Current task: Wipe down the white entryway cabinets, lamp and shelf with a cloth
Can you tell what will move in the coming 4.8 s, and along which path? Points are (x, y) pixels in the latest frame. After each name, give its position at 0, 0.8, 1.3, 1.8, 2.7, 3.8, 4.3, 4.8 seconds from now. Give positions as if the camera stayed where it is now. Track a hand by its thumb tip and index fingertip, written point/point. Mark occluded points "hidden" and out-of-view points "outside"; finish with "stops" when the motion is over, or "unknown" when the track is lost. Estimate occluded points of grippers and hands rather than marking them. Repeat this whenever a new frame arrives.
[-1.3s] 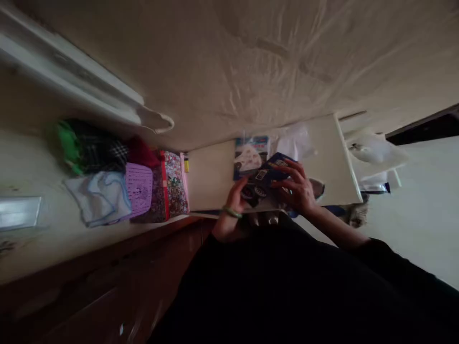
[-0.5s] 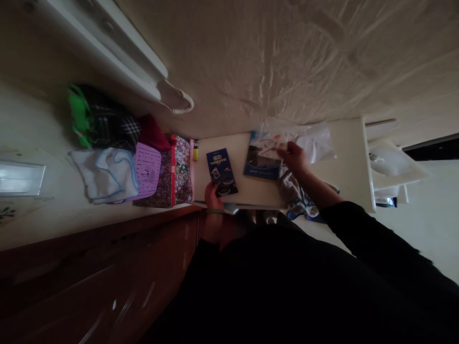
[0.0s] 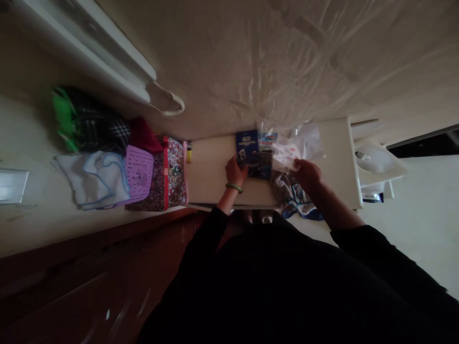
dark blue flat box: (247, 148) (228, 167) (227, 165) (215, 164) (221, 164) (233, 169) (232, 169) (228, 161)
patterned face mask in clear packet: (260, 156) (253, 170) (237, 178) (225, 177) (230, 177) (232, 182) hidden hidden
blue booklet: (264, 161) (249, 176) (242, 173) (237, 173) (250, 176) (237, 170) hidden hidden
white paper sheets: (308, 142) (308, 142) (308, 142) (299, 147) (329, 136) (246, 184) (241, 192) (240, 189)
left hand: (245, 165)/(240, 156) (235, 182)/(227, 174) (236, 179)/(231, 177) (225, 180)/(221, 174) (228, 183)/(224, 178) (238, 185)/(232, 181) (230, 179)/(231, 182) (238, 184)/(231, 180)

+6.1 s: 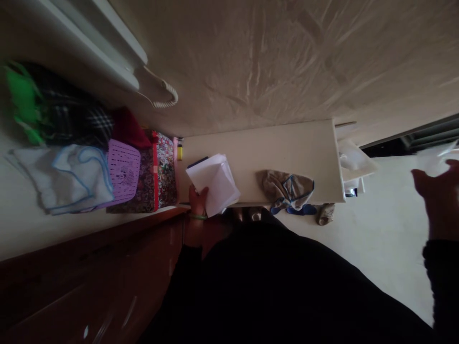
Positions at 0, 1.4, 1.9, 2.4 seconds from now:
white paper sheets: (214, 183) (208, 197) (212, 194) hidden
yellow lighter: (180, 150) (193, 171) (208, 197) hidden
left hand: (208, 185)/(199, 183) (200, 201)/(191, 198) (205, 194)/(199, 193) unknown
right hand: (403, 148)/(428, 150) (193, 169)/(190, 169) (211, 194)/(207, 194) (249, 192)/(247, 174)

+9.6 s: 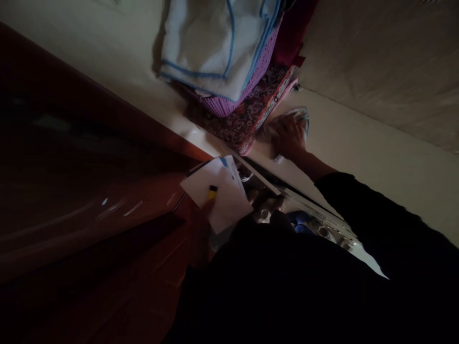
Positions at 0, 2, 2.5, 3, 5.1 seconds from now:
white paper sheets: hidden hidden (262, 173) (270, 165) (334, 148)
yellow lighter: hidden hidden (256, 172) (266, 164) (328, 146)
gray cloth with blue trim: (288, 125) (292, 153) (437, 241) (315, 148) outside
right hand: (268, 143)/(266, 130) (265, 166)/(270, 148) (424, 222)/(434, 219) (290, 157)/(290, 149) outside

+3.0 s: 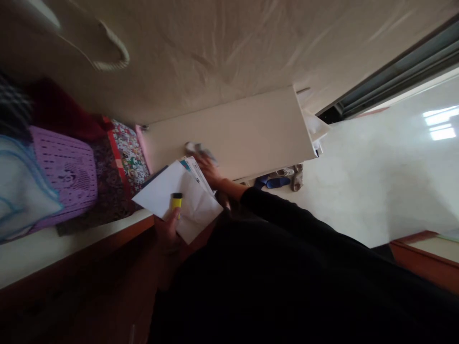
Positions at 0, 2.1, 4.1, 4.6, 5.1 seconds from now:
white paper sheets: (179, 199) (199, 154) (187, 155) (187, 160) (188, 165)
yellow lighter: (176, 202) (194, 157) (182, 157) (182, 163) (182, 169)
gray cloth with blue trim: (202, 155) (294, 114) (287, 132) (198, 141) (278, 107)
left hand: (179, 206)/(166, 204) (199, 160)/(186, 158) (187, 160)/(171, 154) unknown
right hand: (194, 175)/(190, 169) (288, 111)/(293, 102) (284, 146)/(280, 131) (191, 148)/(184, 138) (263, 107)/(258, 98)

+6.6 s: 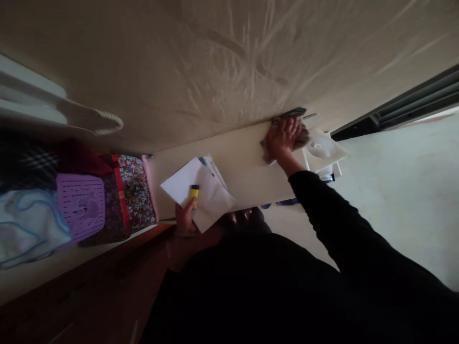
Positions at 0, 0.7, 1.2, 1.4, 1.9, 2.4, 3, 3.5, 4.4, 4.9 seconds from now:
white paper sheets: (198, 192) (201, 182) (183, 190) (182, 191) (181, 192) (187, 192) (196, 192) (196, 188) (207, 184) (197, 185)
yellow lighter: (194, 194) (196, 185) (178, 193) (177, 194) (176, 195) (182, 194) (191, 194) (192, 189) (202, 184) (194, 187)
gray cloth with blue trim: (285, 135) (272, 141) (231, 154) (272, 141) (264, 144) (263, 154) (249, 172) (233, 181) (308, 206) (306, 181)
left hand: (196, 195)/(187, 191) (198, 189)/(188, 186) (179, 196)/(170, 194) unknown
right hand: (266, 134)/(275, 122) (255, 142)/(258, 127) (221, 158)/(220, 146) (252, 139)/(265, 127) (247, 146)/(250, 134) (244, 165)/(251, 149) (242, 174)/(242, 159) (212, 189)/(209, 176) (313, 195)/(310, 193) (289, 187)/(303, 172)

